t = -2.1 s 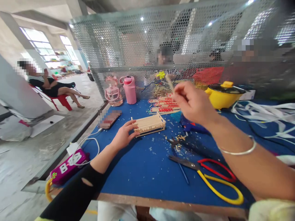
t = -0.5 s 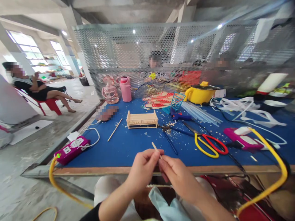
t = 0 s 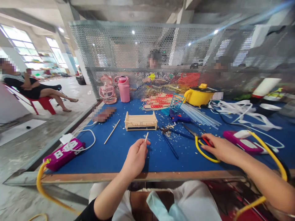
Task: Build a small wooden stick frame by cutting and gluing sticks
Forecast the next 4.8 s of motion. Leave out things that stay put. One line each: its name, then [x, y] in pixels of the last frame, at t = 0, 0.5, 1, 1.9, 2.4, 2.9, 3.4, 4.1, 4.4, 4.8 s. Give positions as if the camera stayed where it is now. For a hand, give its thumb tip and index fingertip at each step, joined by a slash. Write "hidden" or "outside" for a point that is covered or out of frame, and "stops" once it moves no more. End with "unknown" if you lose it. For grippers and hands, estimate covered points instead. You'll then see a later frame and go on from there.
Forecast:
wooden stick frame: [141, 122] [141, 122] [141, 122] [141, 122] [141, 122] [141, 122] [143, 120] [147, 125] [149, 126] [150, 127]
scissors with yellow and red handles: [199, 139] [202, 147] [171, 136] [171, 145] [200, 145] [195, 139] [188, 131] stops
long wooden stick: [145, 141] [151, 146] [152, 146] [156, 143] [154, 146] [151, 144] stops
short wooden stick piece: hidden hidden hidden hidden [147, 135] [147, 135] [145, 135] [168, 105] [163, 111] [154, 117]
left hand: [147, 141]/[149, 145] [157, 136]/[159, 141] [159, 135]/[160, 140] [160, 141]/[162, 147] [157, 147]/[157, 151] [146, 125]/[149, 125] [140, 125]/[143, 116] [145, 123]/[150, 122] [147, 122]/[150, 122] [149, 121]/[152, 124]
right hand: [202, 144]/[201, 139] [199, 156]/[191, 146] [168, 142]/[170, 147] [178, 156]/[178, 156] [196, 151]/[205, 156] unknown

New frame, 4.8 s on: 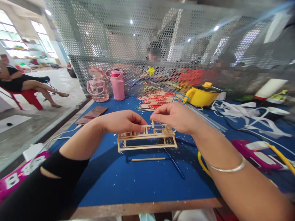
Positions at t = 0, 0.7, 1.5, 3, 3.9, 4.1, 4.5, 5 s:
wooden stick frame: [147, 137] [148, 139] [148, 138] [149, 139] [149, 139] [150, 138] [149, 133] [140, 124]
short wooden stick piece: [153, 123] [154, 126] [155, 128] [154, 128] [154, 128] [154, 127] [153, 121] [163, 126]
left hand: [146, 131]/[150, 134] [147, 133]/[152, 135] [149, 131]/[153, 133] [157, 130]/[150, 134] [156, 128]/[150, 134] [156, 128]/[150, 133] [151, 124]/[150, 126] [140, 127]/[142, 123]
right hand: [151, 118]/[152, 123] [152, 121]/[153, 125] [154, 121]/[155, 125] [155, 122]/[155, 126] [155, 121]/[156, 126] [155, 122]/[155, 126] [155, 116]/[155, 121] [167, 122]/[166, 127]

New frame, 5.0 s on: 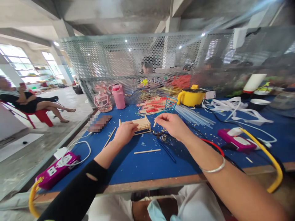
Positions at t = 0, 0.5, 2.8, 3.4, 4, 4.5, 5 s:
scissors with yellow and red handles: [210, 145] [210, 145] [202, 202] [214, 161] [199, 150] stops
blue hot glue gun: hidden [175, 122] [175, 122] [175, 122] [170, 120] [166, 118] [160, 114]
short wooden stick piece: [155, 124] [161, 148] [178, 175] hidden hidden [119, 120] [121, 122]
left hand: [138, 127]/[140, 125] [165, 149]/[165, 156] [176, 173]/[178, 186] [139, 141]/[139, 152] [129, 126]/[122, 129] [128, 121]/[119, 125] [130, 123]/[121, 127]
right hand: [155, 120]/[155, 124] [161, 145]/[160, 150] [199, 213]/[197, 212] [201, 157]/[224, 164] [171, 123]/[171, 119] unknown

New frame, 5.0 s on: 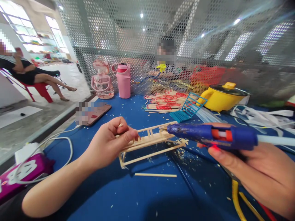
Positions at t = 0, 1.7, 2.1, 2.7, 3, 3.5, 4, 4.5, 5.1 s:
wooden stick frame: [152, 145] [152, 148] [151, 145] [145, 132] [145, 132] [145, 132] [145, 132] [148, 134] [167, 145]
blue hot glue gun: [217, 136] hidden [241, 146] [190, 123] [193, 124] stops
short wooden stick piece: [121, 125] [120, 128] [119, 127] [128, 130] [156, 151] [162, 161] [158, 157] [180, 150] [198, 127]
left hand: [137, 130]/[119, 134] [137, 133]/[117, 137] [135, 131]/[117, 136] [134, 134]/[137, 138] [159, 152]/[160, 165] [165, 163]/[162, 176] [162, 159]/[161, 173] [156, 154]/[155, 142] [171, 151]/[161, 145]

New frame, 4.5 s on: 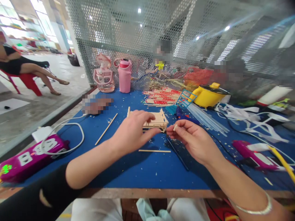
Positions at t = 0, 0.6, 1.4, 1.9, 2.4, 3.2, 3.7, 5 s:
wooden stick frame: [150, 120] [164, 126] [171, 134] [170, 133] [169, 133] [149, 112] [169, 119] [169, 119]
scissors with yellow and red handles: [231, 169] [231, 169] [231, 169] [231, 169] [231, 169] [231, 169] [231, 169] outside
short wooden stick piece: [175, 127] [188, 108] [171, 128] [174, 128] [173, 128] [197, 149] [189, 161] [186, 153]
left hand: [158, 131]/[156, 124] [170, 126]/[162, 124] [173, 135]/[166, 127] [175, 136]/[167, 126] [175, 137]/[166, 131] [149, 124]/[142, 119] [190, 169]/[187, 160] [183, 152]/[182, 160]
right hand: [172, 127]/[172, 129] [193, 110]/[190, 110] [180, 129]/[174, 129] [179, 130]/[177, 124] [180, 130]/[175, 130] [203, 152]/[195, 154] [199, 167]/[186, 164] outside/[198, 195]

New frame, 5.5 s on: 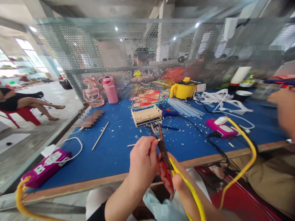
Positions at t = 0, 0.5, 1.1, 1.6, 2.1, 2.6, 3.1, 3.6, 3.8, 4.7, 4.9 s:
wooden stick frame: [147, 115] [147, 115] [147, 115] [147, 115] [147, 115] [147, 115] [147, 115] [147, 115] [150, 112] [139, 120] [139, 120]
scissors with yellow and red handles: [175, 171] [172, 174] [170, 181] [171, 186] [175, 192] [212, 169] [198, 143] [201, 153] stops
short wooden stick piece: [158, 140] [160, 146] [159, 152] [159, 158] [163, 165] [160, 143] [157, 128] [166, 121] [178, 110] [132, 114] [131, 115]
left hand: [154, 139]/[158, 145] [157, 146]/[161, 150] [154, 155]/[157, 167] [154, 157]/[157, 170] [161, 165]/[163, 176] [148, 154]/[152, 164] [160, 125]/[159, 137] [165, 117]/[166, 129] [154, 117]/[153, 112] [137, 119]/[137, 118] [136, 118]/[138, 119]

